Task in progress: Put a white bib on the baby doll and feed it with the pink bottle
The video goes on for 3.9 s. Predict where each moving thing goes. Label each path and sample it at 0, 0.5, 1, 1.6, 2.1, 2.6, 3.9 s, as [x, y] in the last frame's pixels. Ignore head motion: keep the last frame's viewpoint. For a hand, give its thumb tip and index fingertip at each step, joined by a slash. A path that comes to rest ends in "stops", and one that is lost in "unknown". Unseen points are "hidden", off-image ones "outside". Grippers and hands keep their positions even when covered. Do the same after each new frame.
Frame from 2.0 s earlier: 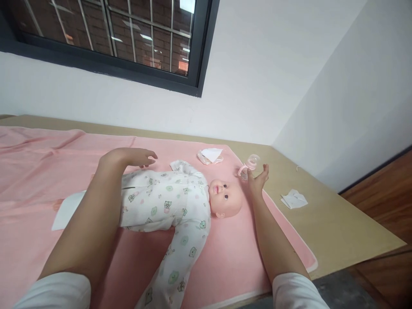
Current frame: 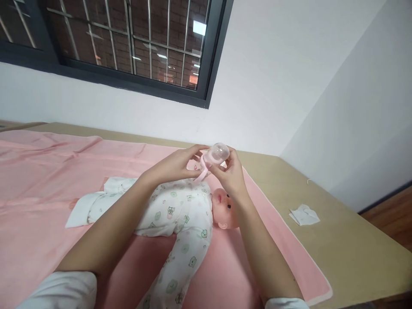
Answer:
pink baby bottle: [206, 161] [200, 165] [197, 166] [160, 144] [155, 158] [150, 156] [150, 164]
clear bottle cap: [220, 152] [216, 161] [220, 162] [251, 181] stops
left hand: [203, 172]/[213, 150] [193, 170]/[205, 156] [189, 170]/[202, 158] [163, 154]/[159, 142] [155, 164]/[155, 152] [154, 160]/[148, 153] [165, 147]/[156, 133]
right hand: [206, 161]/[216, 148] [204, 166]/[212, 152] [211, 167]/[215, 150] [249, 184]/[255, 174] [244, 182]/[256, 177] [245, 182]/[257, 177] [232, 185]/[227, 182]

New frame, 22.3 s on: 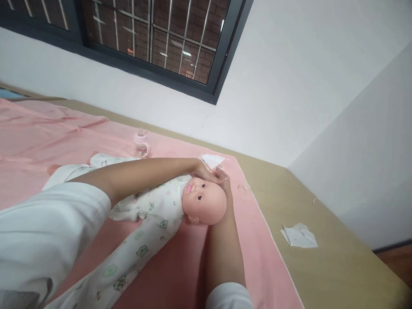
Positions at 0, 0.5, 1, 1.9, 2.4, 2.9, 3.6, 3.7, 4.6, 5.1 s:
white folded cloth: [213, 160] [213, 160] [213, 160] [200, 158] [170, 172] [175, 159] [183, 189] stops
right hand: [217, 169]/[216, 168] [214, 171]/[214, 167] [212, 171]/[213, 165] [207, 149]/[210, 147] [181, 157]/[175, 157] [182, 151]/[191, 134] [216, 160]/[217, 158] [216, 166]/[216, 165] [215, 175]/[216, 175] [216, 176]/[216, 175]

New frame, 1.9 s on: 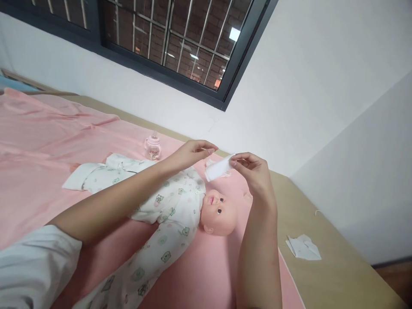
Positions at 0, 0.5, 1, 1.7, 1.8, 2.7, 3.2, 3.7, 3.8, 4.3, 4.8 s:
white folded cloth: [219, 168] [194, 182] [199, 169] [202, 197] [203, 199] [201, 200] [202, 197] [204, 194] [204, 194] [206, 192] [207, 191]
left hand: [217, 151]/[218, 151] [191, 185]/[196, 181] [204, 167]/[206, 160] [210, 199]/[201, 192] [210, 201]/[201, 194] [205, 198]/[196, 191] [201, 194]/[196, 187] [199, 190]/[201, 189] [200, 190]/[202, 189] [203, 188]/[205, 189] [204, 186]/[204, 191]
right hand: [229, 161]/[230, 158] [210, 169]/[202, 168] [209, 163]/[215, 146] [227, 168]/[227, 166] [226, 174]/[225, 172] [223, 182]/[224, 182] stops

